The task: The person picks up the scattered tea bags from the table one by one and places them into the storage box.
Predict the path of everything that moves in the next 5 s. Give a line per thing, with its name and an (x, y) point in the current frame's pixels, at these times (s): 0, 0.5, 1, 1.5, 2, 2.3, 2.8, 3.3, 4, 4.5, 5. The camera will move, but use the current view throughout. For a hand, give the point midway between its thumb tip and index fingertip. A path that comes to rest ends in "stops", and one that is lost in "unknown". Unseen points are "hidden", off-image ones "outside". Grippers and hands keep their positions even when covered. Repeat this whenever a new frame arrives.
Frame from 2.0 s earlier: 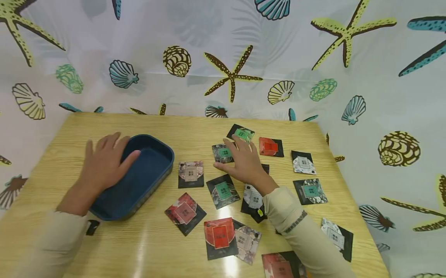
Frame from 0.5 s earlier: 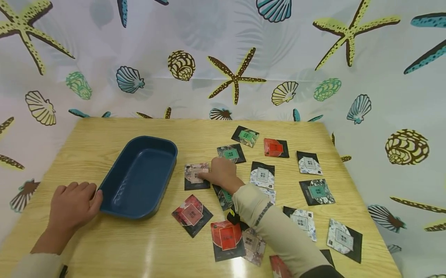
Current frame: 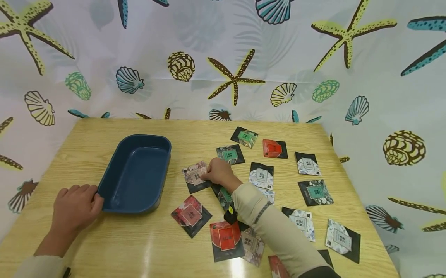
beige-pink and black tea bag: (196, 177) (202, 171) (166, 165) (141, 182) (135, 193) stops
dark red and black tea bag: (192, 216) (192, 216) (192, 216) (192, 216) (192, 216) (192, 216) (187, 217) (187, 216) (183, 186) (154, 174) (150, 173)
right hand: (208, 176) (213, 168) (180, 160) (154, 176) (189, 178) (202, 194) (195, 205) (194, 201) (191, 171) (165, 162) (163, 160)

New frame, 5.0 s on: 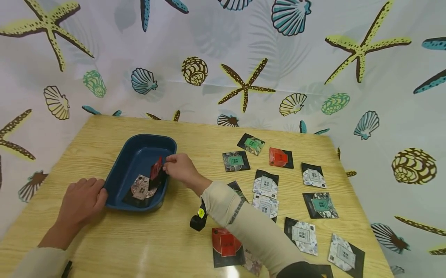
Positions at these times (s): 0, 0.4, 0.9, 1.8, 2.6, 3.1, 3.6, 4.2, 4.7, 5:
teal and black tea bag: (236, 161) (236, 161) (236, 161) (235, 167) (226, 162) (209, 154) (175, 156) (150, 174) stops
right hand: (171, 161) (199, 147) (236, 149) (238, 161) (235, 154) (220, 149) (191, 150) (161, 165) (159, 168) (182, 156)

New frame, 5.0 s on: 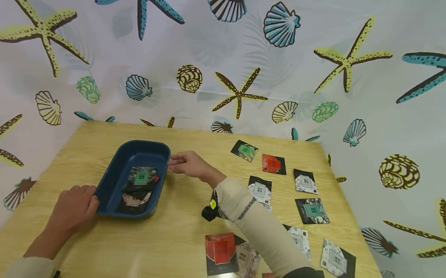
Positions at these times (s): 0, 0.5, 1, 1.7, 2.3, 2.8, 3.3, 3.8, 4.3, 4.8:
teal and black tea bag: (225, 204) (225, 204) (225, 204) (218, 203) (199, 177) (172, 168) (144, 178) stops
right hand: (176, 162) (225, 182) (224, 196) (224, 191) (212, 172) (187, 165) (163, 166) (157, 164) (218, 149) (249, 148)

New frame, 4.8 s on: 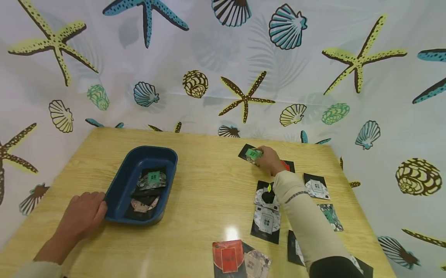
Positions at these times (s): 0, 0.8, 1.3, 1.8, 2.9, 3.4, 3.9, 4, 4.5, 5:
bright green and black tea bag: (251, 154) (249, 155) (253, 167) (244, 162) (157, 170) (150, 172) stops
right hand: (257, 151) (250, 150) (256, 159) (253, 158) (171, 161) (179, 161) (244, 151) (257, 152) (278, 161) (282, 167)

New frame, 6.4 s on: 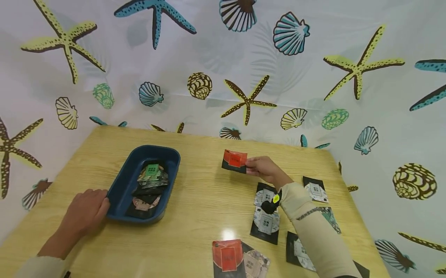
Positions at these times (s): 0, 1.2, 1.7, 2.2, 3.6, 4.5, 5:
bright red and black tea bag: (235, 161) (134, 197) stops
bright red and black tea bag: (229, 259) (229, 259) (229, 259) (229, 259) (219, 248) (189, 187) (146, 190)
right hand: (245, 162) (151, 191) (210, 190) (228, 233) (224, 229) (203, 178) (162, 178)

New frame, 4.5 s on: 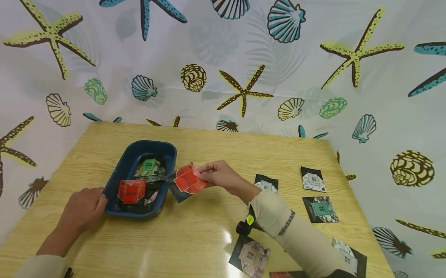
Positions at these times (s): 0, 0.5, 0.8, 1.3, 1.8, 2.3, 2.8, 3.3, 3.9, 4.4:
bright red and black tea bag: (186, 182) (143, 186) (148, 196) stops
white and black tea bag: (267, 185) (267, 185) (267, 185) (267, 185) (265, 189) (265, 188) (263, 188) (252, 180) (230, 174) (176, 168)
right hand: (200, 173) (158, 173) (163, 171) (230, 160) (262, 176) (264, 180) (264, 177) (259, 169) (237, 164) (191, 157)

